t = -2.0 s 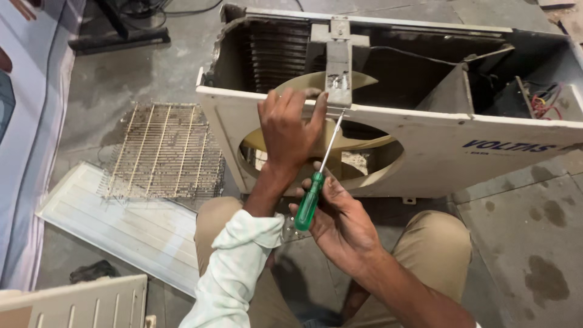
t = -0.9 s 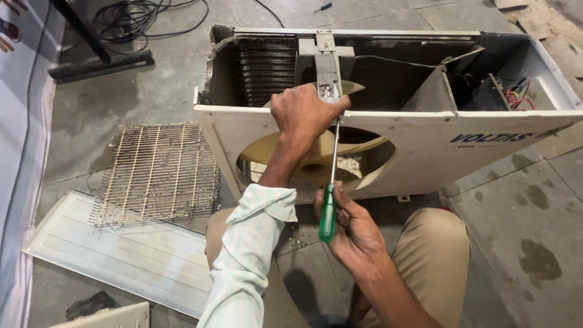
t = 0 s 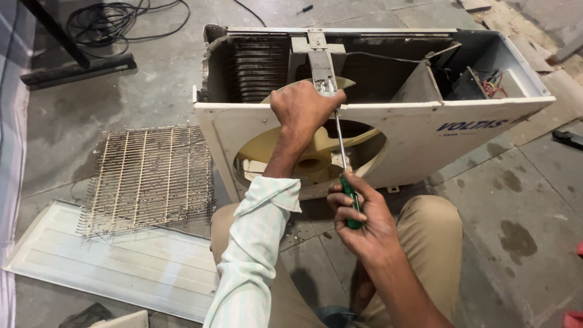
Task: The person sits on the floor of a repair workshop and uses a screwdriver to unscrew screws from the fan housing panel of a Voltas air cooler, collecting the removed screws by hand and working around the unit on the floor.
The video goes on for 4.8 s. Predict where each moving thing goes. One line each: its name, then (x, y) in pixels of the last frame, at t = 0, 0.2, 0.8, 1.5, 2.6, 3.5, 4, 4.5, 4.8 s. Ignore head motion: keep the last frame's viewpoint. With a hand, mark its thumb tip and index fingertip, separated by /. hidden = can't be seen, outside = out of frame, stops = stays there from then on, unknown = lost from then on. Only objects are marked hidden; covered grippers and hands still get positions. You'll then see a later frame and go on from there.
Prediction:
green-handled screwdriver: (345, 173) (346, 172) (349, 174) (352, 177) (365, 163) (357, 160) (351, 160) stops
left hand: (339, 95)/(315, 100) (340, 95)/(315, 100) (338, 94)/(309, 98) outside (372, 190)/(381, 166) (358, 183)/(358, 167) (361, 184)/(364, 155) (363, 184)/(364, 149) (363, 181)/(366, 146)
right hand: (358, 168)/(344, 179) (362, 174)/(343, 180) (364, 171)/(342, 177) (328, 212)/(314, 228) (373, 149)/(365, 141) (360, 191)/(357, 193) (347, 205)/(343, 202) (357, 203)/(355, 199) (351, 209)/(343, 205)

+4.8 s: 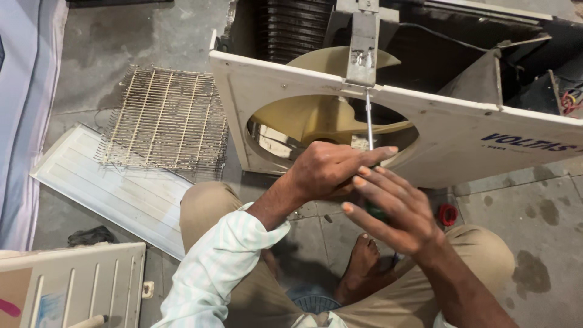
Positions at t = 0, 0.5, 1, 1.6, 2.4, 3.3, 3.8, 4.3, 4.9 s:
left hand: (379, 182)/(393, 144) (377, 184)/(389, 143) (378, 173)/(391, 139) (375, 163)/(389, 135) (381, 173)/(394, 141) (371, 167)/(384, 137) (372, 168)/(383, 138) (373, 188)/(383, 140) (372, 169)/(385, 129)
right hand: (357, 209)/(349, 204) (362, 206)/(359, 202) (367, 199)/(366, 199) (362, 191)/(370, 192) (353, 193)/(366, 196) (360, 201)/(363, 203) (359, 189)/(358, 198) (349, 191)/(355, 191) (349, 194)/(347, 196)

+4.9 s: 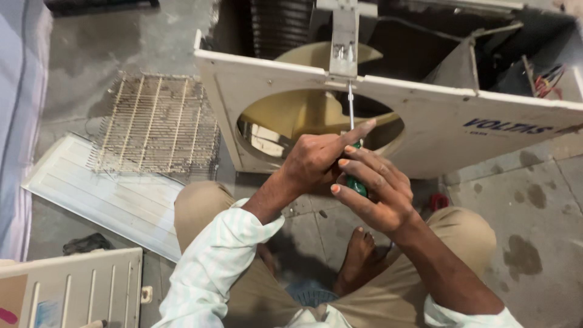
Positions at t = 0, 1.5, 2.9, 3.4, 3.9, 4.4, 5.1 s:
green-handled screwdriver: (353, 141) (350, 134) (353, 136) (345, 147) (352, 159) (355, 166) (337, 201)
left hand: (360, 158)/(369, 118) (352, 91)/(323, 63) (351, 98)/(324, 83) (351, 96)/(325, 80) (348, 96)/(325, 82) (344, 94)/(326, 83) (326, 89)/(305, 54)
right hand: (338, 183)/(336, 185) (324, 196)/(357, 185) (328, 174)/(354, 184) (330, 218)/(335, 204) (358, 207)/(360, 199) (339, 206)/(360, 204) (311, 241)/(338, 241)

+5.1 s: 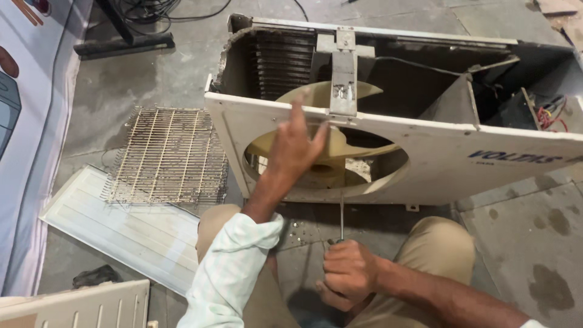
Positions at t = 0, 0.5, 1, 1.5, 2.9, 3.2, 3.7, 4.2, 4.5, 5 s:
green-handled screwdriver: (343, 237) (346, 237) (396, 183) (363, 201) (364, 202) (365, 202) (364, 237) (365, 245) stops
left hand: (329, 126)/(307, 93) (324, 197)/(339, 193) (314, 145)/(308, 137) (307, 142)/(312, 137) (319, 153)/(321, 137) (319, 154)/(316, 136) (301, 218)/(301, 207) (287, 236)/(286, 229) (295, 228)/(287, 220) (291, 224)/(287, 216)
right hand: (317, 280)/(345, 281) (337, 245)/(341, 230) (414, 213)/(394, 191) (373, 212)/(361, 204) (379, 215)/(363, 208) (377, 212)/(370, 204) (371, 246)/(376, 240) (373, 253)/(376, 247) stops

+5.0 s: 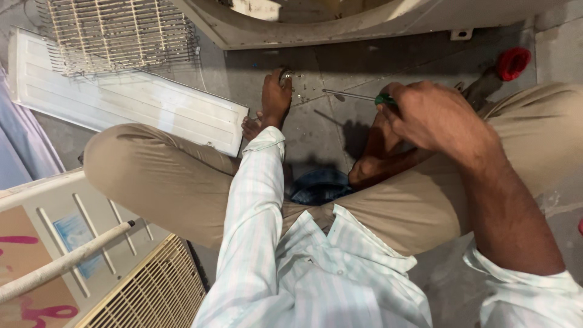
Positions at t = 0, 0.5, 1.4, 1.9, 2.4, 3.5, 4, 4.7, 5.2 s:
green-handled screwdriver: (375, 99) (376, 99) (376, 101) (377, 101) (378, 100) (400, 50) (403, 41) (368, 65) (330, 27)
left hand: (290, 76)/(284, 65) (293, 78)/(283, 69) (296, 85)/(282, 68) (292, 80)/(286, 65) (294, 75)/(288, 73) outside outside outside outside
right hand: (385, 109)/(391, 100) (386, 110)/(395, 100) (391, 113)/(396, 102) (390, 113)/(398, 101) (393, 113)/(394, 100) (411, 69)/(416, 41) (418, 58)/(416, 33) (384, 77)/(359, 73) (342, 42)/(307, 33)

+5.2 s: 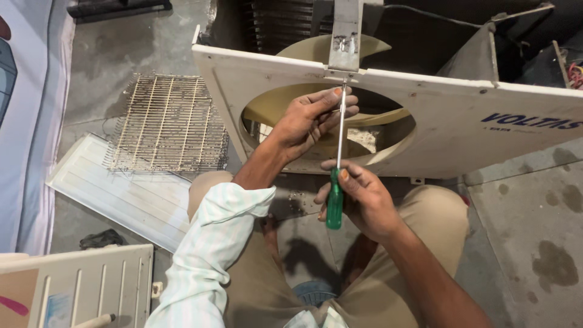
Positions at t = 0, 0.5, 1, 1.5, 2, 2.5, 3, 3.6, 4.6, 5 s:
green-handled screwdriver: (338, 165) (333, 155) (318, 152) (317, 151) (318, 151) (317, 149) (318, 143) (325, 148) (325, 145) (333, 142)
small metal screw: (345, 81) (335, 75) stops
left hand: (331, 92)/(347, 93) (325, 86)/(338, 87) (325, 92)/(343, 90) (320, 101)/(337, 97) (320, 105)/(338, 104) (325, 104)/(332, 104) (324, 99)/(338, 103) (329, 96)/(338, 103) (326, 100)/(347, 91) (327, 96)/(344, 94)
right hand: (347, 173)/(324, 167) (344, 160)/(320, 155) (334, 156)/(313, 144) (333, 153)/(311, 143) (328, 155)/(307, 143) (322, 156)/(311, 147) (338, 153)/(312, 144) (324, 151)/(306, 143) (339, 147)/(308, 131) (348, 149)/(322, 139)

